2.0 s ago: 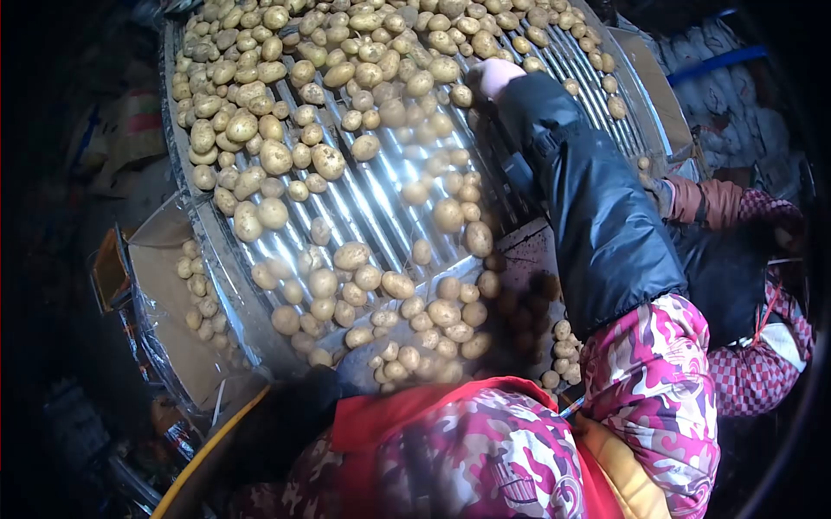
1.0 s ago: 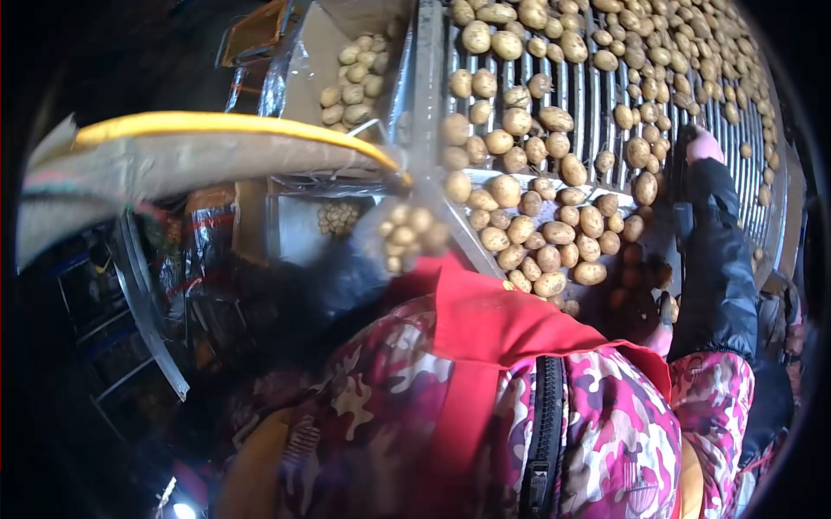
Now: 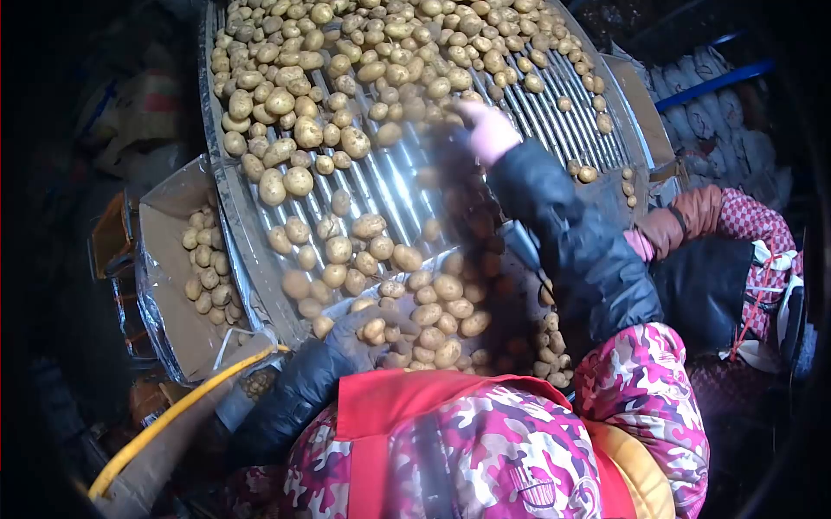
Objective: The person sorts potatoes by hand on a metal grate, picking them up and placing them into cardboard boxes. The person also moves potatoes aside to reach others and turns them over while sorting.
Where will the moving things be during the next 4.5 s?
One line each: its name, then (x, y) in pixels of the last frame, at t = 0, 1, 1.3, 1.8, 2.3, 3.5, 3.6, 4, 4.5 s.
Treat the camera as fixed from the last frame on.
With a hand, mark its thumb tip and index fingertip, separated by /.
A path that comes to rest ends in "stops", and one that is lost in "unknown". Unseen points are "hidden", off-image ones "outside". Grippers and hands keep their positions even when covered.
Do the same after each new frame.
handful of small potatoes: (377, 332) (392, 344) (397, 342) (394, 335) (405, 332) (375, 352) (363, 366) (271, 405) hidden
left hand: (384, 339)/(401, 320) (403, 340)/(409, 342) (405, 340)/(413, 336) (392, 313)/(417, 308) (396, 301)/(415, 313) (364, 324)/(388, 312) (347, 342)/(377, 326) (256, 398)/(266, 390) (366, 332)/(386, 311)
right hand: (453, 125)/(446, 107) (479, 156)/(478, 143) (471, 146)/(468, 141) (483, 146)/(483, 138) (501, 184)/(502, 168) (402, 302)/(388, 284) (384, 304)/(377, 288) (382, 290)/(383, 283) (396, 292)/(389, 263)

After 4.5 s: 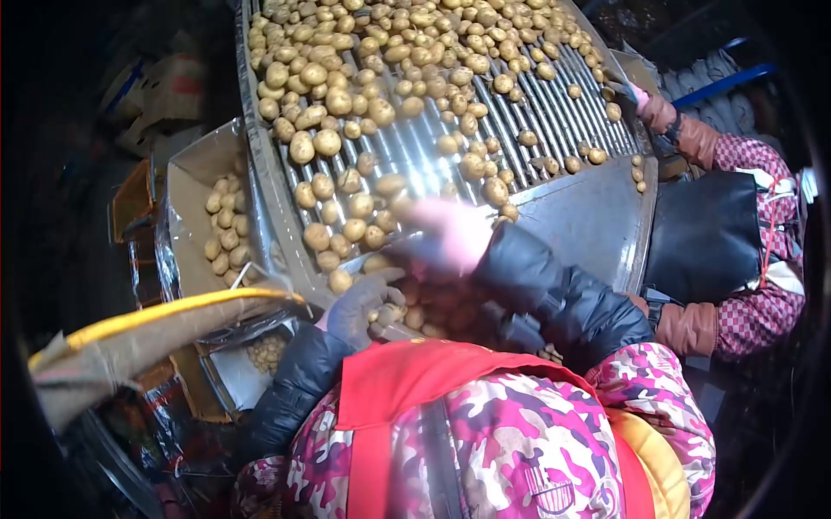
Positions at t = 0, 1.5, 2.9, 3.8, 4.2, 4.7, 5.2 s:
handful of small potatoes: (384, 315) (399, 303) (402, 295) (409, 284) (410, 290) (408, 290) (379, 312)
left hand: (376, 284)/(397, 271) (388, 261)/(419, 266) (401, 271)/(426, 275) (419, 274)/(438, 270) (406, 273)/(426, 271) (416, 259)/(437, 263) (374, 289)/(397, 273)
right hand: (408, 240)/(403, 216) (455, 153)/(455, 141) (396, 171)/(388, 157) (412, 68)/(413, 46) (446, 122)/(440, 111) (417, 97)/(416, 91) (443, 160)/(440, 141)

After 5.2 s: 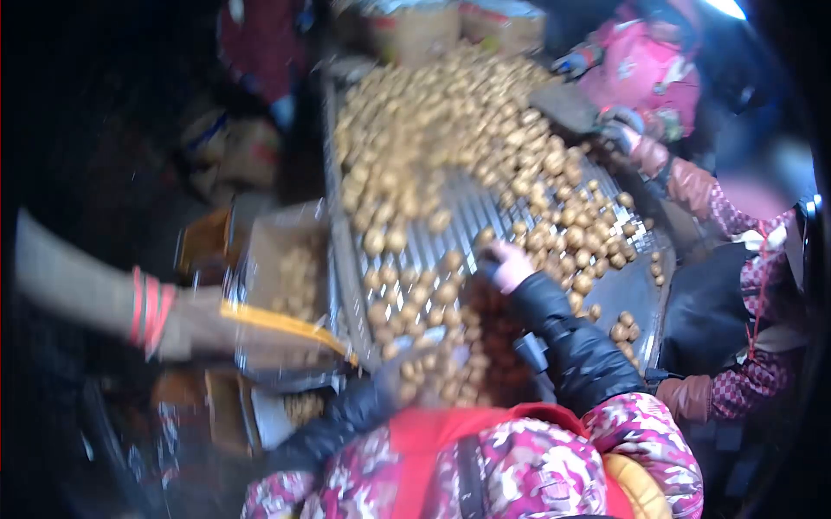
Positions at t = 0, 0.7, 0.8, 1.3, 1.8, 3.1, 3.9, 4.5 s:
handful of small potatoes: (419, 374) (286, 442) (287, 440) hidden hidden hidden hidden hidden
left hand: (419, 355)/(438, 348) (268, 423)/(279, 419) (269, 422)/(279, 419) (346, 411)/(363, 399) (240, 340)/(241, 336) (463, 351)/(479, 325) (432, 343)/(429, 311) (453, 343)/(460, 337)
right hand: (481, 267)/(481, 252) (469, 313)/(461, 323) (469, 314)/(461, 325) (385, 387)/(373, 376) (466, 411)/(456, 394) (525, 272)/(539, 249) (549, 287)/(553, 271) (520, 301)/(521, 280)

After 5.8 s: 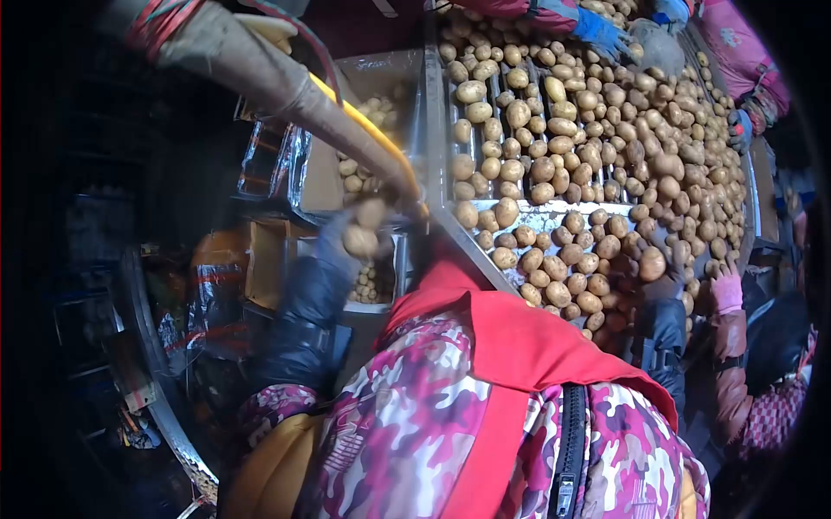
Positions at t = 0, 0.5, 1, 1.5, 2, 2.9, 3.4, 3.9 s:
large round potato: (652, 263) (472, 234) (340, 174) hidden hidden hidden hidden hidden
handful of large potatoes: hidden hidden hidden hidden (498, 235) (497, 223) (486, 214) (362, 197)
left hand: (356, 200)/(378, 200) (461, 197)/(488, 200) (350, 185)/(359, 181) (519, 201)/(534, 202) (514, 224)/(522, 225) (496, 196)/(521, 214) (468, 178)/(493, 190) (348, 183)/(370, 180)
right hand: (674, 237)/(651, 229) (549, 191)/(528, 188) (577, 275)/(575, 251) (561, 204)/(567, 193) (539, 180)/(540, 174) (491, 136)/(479, 105) (569, 146)/(572, 146) (526, 147)/(526, 126)

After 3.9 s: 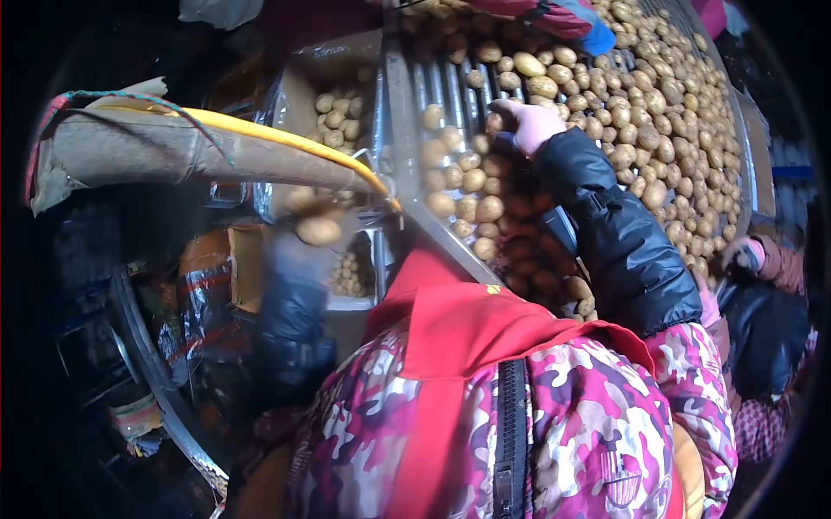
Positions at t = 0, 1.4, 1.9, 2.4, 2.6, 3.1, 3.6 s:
large oblong yellow potato: hidden hidden hidden hidden hidden (477, 208) (506, 228)
left hand: (297, 205)/(321, 194) (424, 253)/(433, 229) (339, 203)/(360, 200) (496, 216)/(503, 223) (481, 201)/(498, 204) (474, 173)/(495, 195) (518, 190)/(534, 197)
right hand: (499, 132)/(498, 105) (492, 256)/(478, 236) (578, 236)/(589, 197) (538, 79)/(536, 71) (531, 82)/(525, 68) (634, 134)/(648, 118) (565, 186)/(572, 170)

